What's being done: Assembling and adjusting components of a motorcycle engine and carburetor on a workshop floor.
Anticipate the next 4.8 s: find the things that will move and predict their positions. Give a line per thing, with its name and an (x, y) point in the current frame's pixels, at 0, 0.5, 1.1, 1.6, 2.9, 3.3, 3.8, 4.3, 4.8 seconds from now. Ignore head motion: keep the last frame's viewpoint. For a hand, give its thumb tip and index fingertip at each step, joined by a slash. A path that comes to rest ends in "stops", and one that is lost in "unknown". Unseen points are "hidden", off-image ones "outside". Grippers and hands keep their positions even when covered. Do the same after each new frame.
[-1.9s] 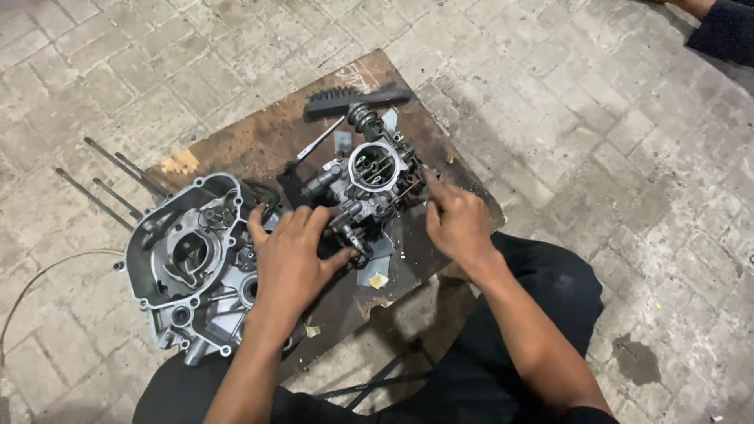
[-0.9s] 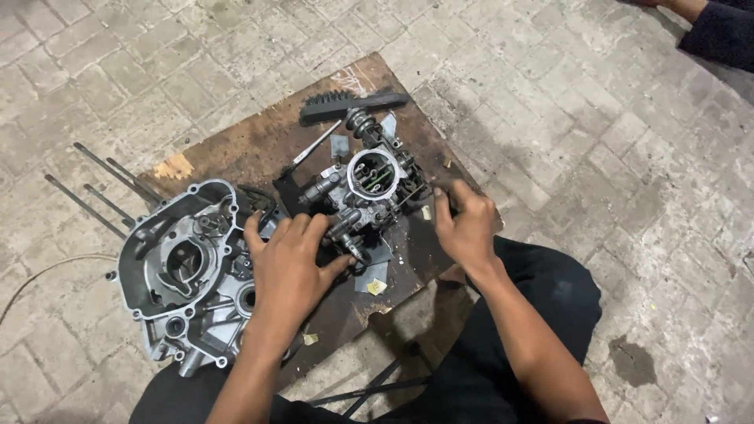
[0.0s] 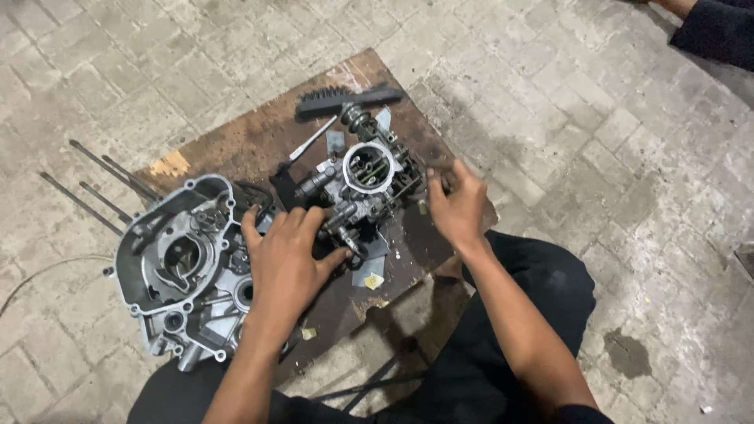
metal carburetor: (365, 184) (365, 183) (367, 184) (369, 186) (379, 194) (376, 194) (374, 194) (380, 199) (383, 205)
small folded strip of sandpaper: (430, 168) (428, 204) (433, 173) (423, 194) (411, 193) (399, 199) (396, 199) (406, 213) (408, 228)
left hand: (343, 253)/(324, 223) (340, 256)/(326, 217) (340, 258)/(328, 219) (343, 257)/(329, 222) (338, 266)/(331, 255) (343, 269)/(332, 253) (347, 242)/(331, 221) (362, 261)/(334, 209) (359, 274)/(346, 208)
right hand: (434, 168)/(431, 164) (430, 209)/(427, 205) (439, 175)/(426, 164) (432, 198)/(419, 185) (422, 200)/(423, 195) (407, 205)/(411, 204) (403, 202)/(401, 196) (412, 219)/(410, 216) (418, 233)/(416, 229)

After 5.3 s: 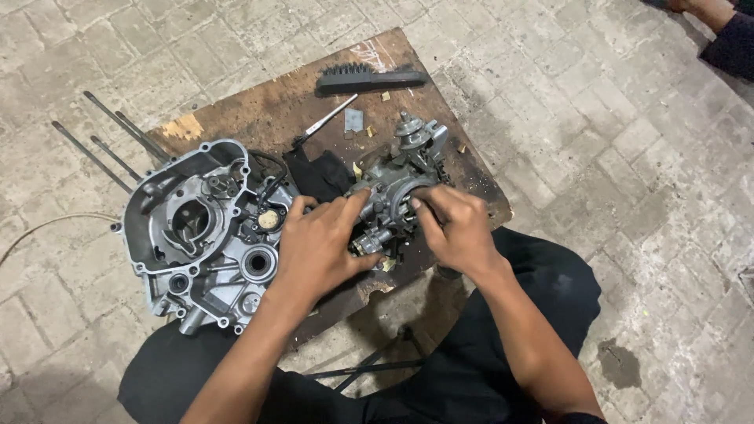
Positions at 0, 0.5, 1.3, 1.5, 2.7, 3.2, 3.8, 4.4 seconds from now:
small folded strip of sandpaper: (413, 200) (428, 205) hidden hidden hidden hidden (411, 214) (406, 217)
right hand: (421, 200)/(412, 198) (435, 209)/(424, 203) (440, 207)/(420, 207) (435, 201)/(419, 202) (437, 199)/(422, 205) (436, 202)/(419, 203) (412, 220)/(409, 218) (401, 227)/(413, 222)

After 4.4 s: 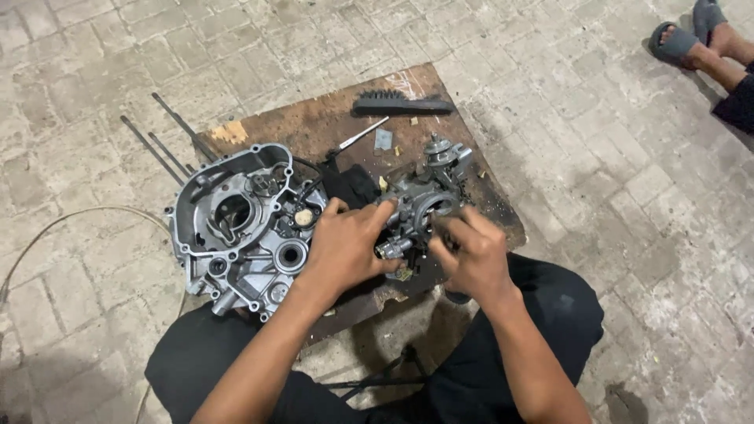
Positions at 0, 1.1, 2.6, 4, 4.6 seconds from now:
small folded strip of sandpaper: (432, 224) (434, 223) (474, 214) (440, 210) (442, 213)
right hand: (427, 233)/(437, 230) (439, 228)/(436, 227) (494, 217)/(492, 214) (453, 213)/(439, 214) (454, 216)/(439, 214)

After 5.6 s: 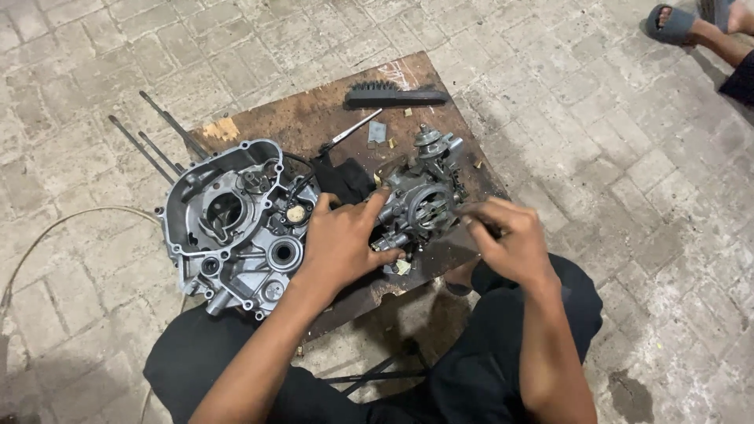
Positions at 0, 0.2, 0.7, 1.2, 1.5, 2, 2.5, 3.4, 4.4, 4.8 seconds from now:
small folded strip of sandpaper: (461, 214) (443, 208) (437, 203) hidden hidden hidden hidden hidden hidden hidden
right hand: (467, 219)/(459, 216) (452, 212)/(448, 207) (442, 204)/(440, 212) (453, 221)/(436, 210) (461, 226)/(442, 214) (454, 219)/(438, 213) (456, 229)/(444, 226) (459, 230)/(443, 215) (468, 235)/(445, 214) (458, 231)/(438, 203)

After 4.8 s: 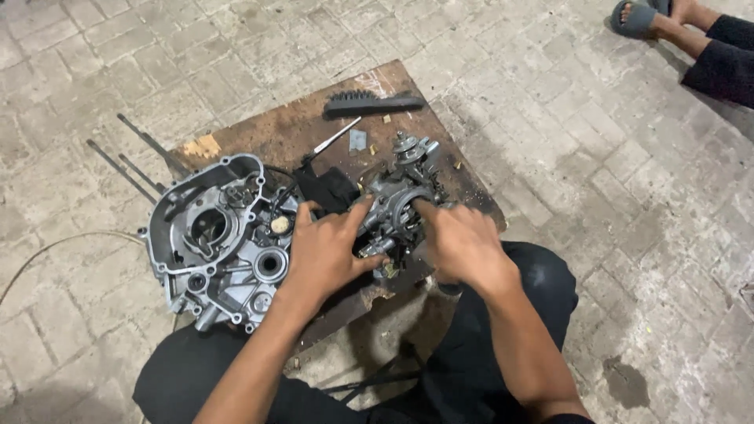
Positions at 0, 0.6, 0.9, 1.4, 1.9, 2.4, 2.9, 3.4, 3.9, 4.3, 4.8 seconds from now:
right hand: (441, 230)/(421, 205) (469, 249)/(454, 237) (458, 235)/(442, 229) (437, 218)/(427, 211) (458, 233)/(443, 210) (454, 253)/(433, 224) (440, 272)/(432, 225) (455, 230)/(434, 225) (440, 267)/(429, 222) (439, 274)/(434, 227) (459, 230)/(457, 236)

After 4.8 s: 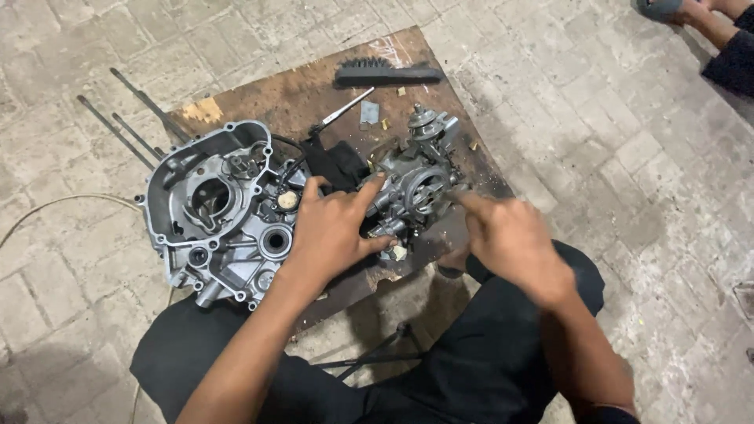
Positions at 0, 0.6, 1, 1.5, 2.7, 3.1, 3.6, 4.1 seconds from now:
left hand: (383, 242)/(380, 179) (383, 242)/(380, 181) (385, 245)/(384, 182) (393, 244)/(398, 186) stops
right hand: (470, 216)/(467, 223) (457, 205)/(460, 205) (443, 215)/(442, 222) (445, 213)/(445, 235) (462, 206)/(463, 219) (456, 205)/(462, 223) (458, 204)/(467, 223) (451, 210)/(474, 234)

